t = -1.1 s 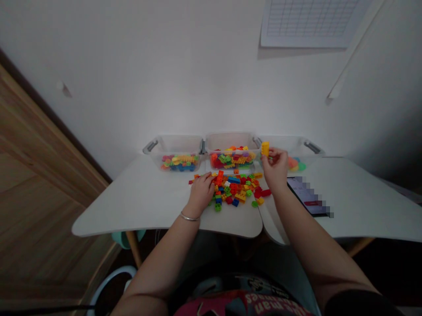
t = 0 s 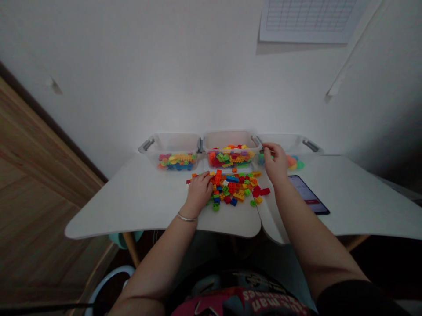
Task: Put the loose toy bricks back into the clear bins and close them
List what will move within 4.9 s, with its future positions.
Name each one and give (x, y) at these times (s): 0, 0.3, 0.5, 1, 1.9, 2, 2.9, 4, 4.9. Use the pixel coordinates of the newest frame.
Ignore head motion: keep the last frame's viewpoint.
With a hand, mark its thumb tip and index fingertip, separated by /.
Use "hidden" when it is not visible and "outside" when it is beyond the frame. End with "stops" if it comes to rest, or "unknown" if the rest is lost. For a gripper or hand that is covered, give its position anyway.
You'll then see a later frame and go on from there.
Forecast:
red brick: (265, 191) (265, 191) (265, 191) (262, 188) (269, 173) (270, 167) (232, 140) hidden hidden
right hand: (265, 150)/(261, 147) (268, 183)/(263, 178) (268, 189)/(260, 183) (263, 191)/(257, 185) (267, 179)/(271, 174) (268, 173)/(273, 169) (234, 144)/(237, 142) (254, 176)/(253, 174) (254, 181)/(252, 178)

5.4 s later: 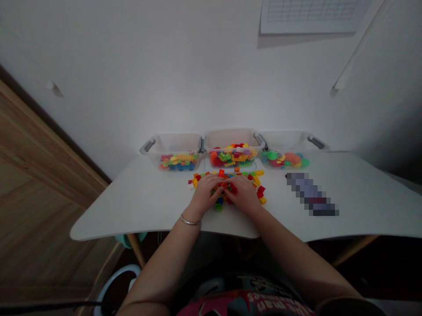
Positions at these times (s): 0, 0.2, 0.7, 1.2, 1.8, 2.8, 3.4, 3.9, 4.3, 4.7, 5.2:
small orange brick: hidden (224, 186) (191, 162) (178, 142) hidden (190, 150) (190, 150) hidden hidden hidden hidden
left hand: (223, 187)/(227, 183) (223, 187)/(225, 186) (188, 164)/(189, 161) (179, 143)/(176, 141) (188, 148)/(186, 142) (227, 193)/(229, 178) (224, 192)/(225, 177) (224, 192)/(227, 178) (227, 189)/(230, 182) (230, 191)/(230, 191) (222, 184)/(222, 184)
right hand: (225, 188)/(223, 184) (226, 190)/(222, 185) (229, 191)/(225, 188) (232, 190)/(226, 190) (233, 189)/(227, 188) (253, 177)/(247, 175) (258, 206)/(254, 199) (255, 193)/(254, 189) (237, 190)/(234, 186) (235, 192)/(232, 187) (265, 190)/(260, 189)

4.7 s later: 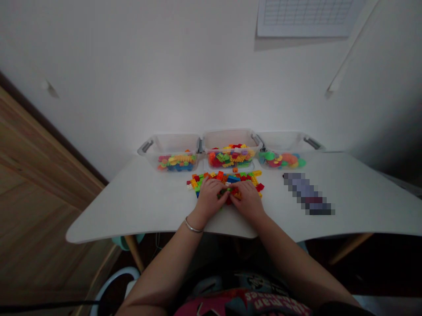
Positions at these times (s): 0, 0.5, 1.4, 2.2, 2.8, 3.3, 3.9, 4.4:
small green brick: (228, 185) (223, 184) (176, 135) hidden hidden hidden hidden hidden
small red brick: hidden hidden (259, 186) (259, 186) (259, 186) (259, 186) (259, 184) (234, 187)
left hand: (228, 192)/(228, 192) (220, 185)/(220, 185) (176, 136)/(173, 138) (177, 143)/(177, 141) (236, 190)/(240, 179) (229, 186)/(230, 176) (229, 189)/(232, 179) (233, 189)/(233, 185)
right hand: (233, 193)/(230, 188) (262, 191)/(258, 189) (262, 191)/(257, 188) (262, 192)/(258, 190) (264, 191)/(257, 184) (262, 191)/(257, 186) (261, 186)/(259, 184) (237, 190)/(234, 188)

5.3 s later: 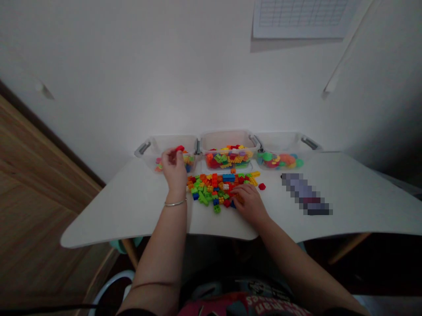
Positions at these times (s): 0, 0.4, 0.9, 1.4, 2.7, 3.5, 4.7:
small red brick: (179, 149) (168, 137) hidden hidden hidden hidden hidden
small white brick: (226, 187) (226, 187) (226, 187) (226, 187) (223, 183) (210, 138) hidden
left hand: (178, 152)/(177, 150) (168, 139)/(167, 136) (169, 149)/(170, 147) (192, 156)/(193, 150) (222, 186)/(223, 181) (209, 141)/(208, 136) (217, 175)/(219, 169)

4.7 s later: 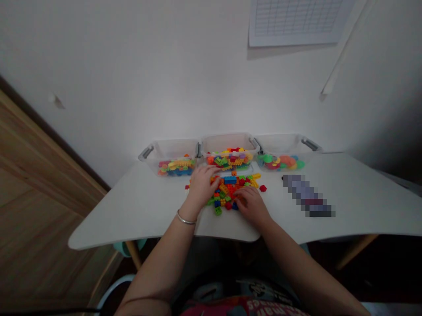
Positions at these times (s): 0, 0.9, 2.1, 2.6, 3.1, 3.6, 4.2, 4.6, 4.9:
long orange brick: (215, 180) (218, 181) (250, 140) (225, 149) stops
left hand: (218, 177)/(220, 171) (215, 184)/(213, 181) (209, 186)/(211, 177) (210, 187)/(211, 181) (210, 186)/(212, 185) stops
right hand: (237, 198)/(233, 196) (238, 198)/(233, 195) (253, 146)/(255, 142) (229, 147)/(230, 147) (236, 141)/(234, 138) (239, 188)/(235, 182) (240, 182)/(233, 174) stops

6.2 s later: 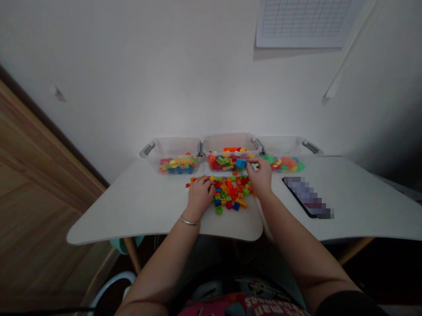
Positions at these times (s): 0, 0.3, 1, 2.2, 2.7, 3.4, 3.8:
light blue brick: (241, 163) (232, 138) (220, 151) stops
rounded red brick: hidden hidden hidden (265, 187) (271, 166) (252, 138) hidden
right hand: (249, 163)/(248, 163) (236, 141)/(237, 143) (231, 141)/(229, 144) (264, 190)/(262, 187) (267, 169)/(271, 164) (249, 140)/(250, 137) (250, 141)/(250, 138)

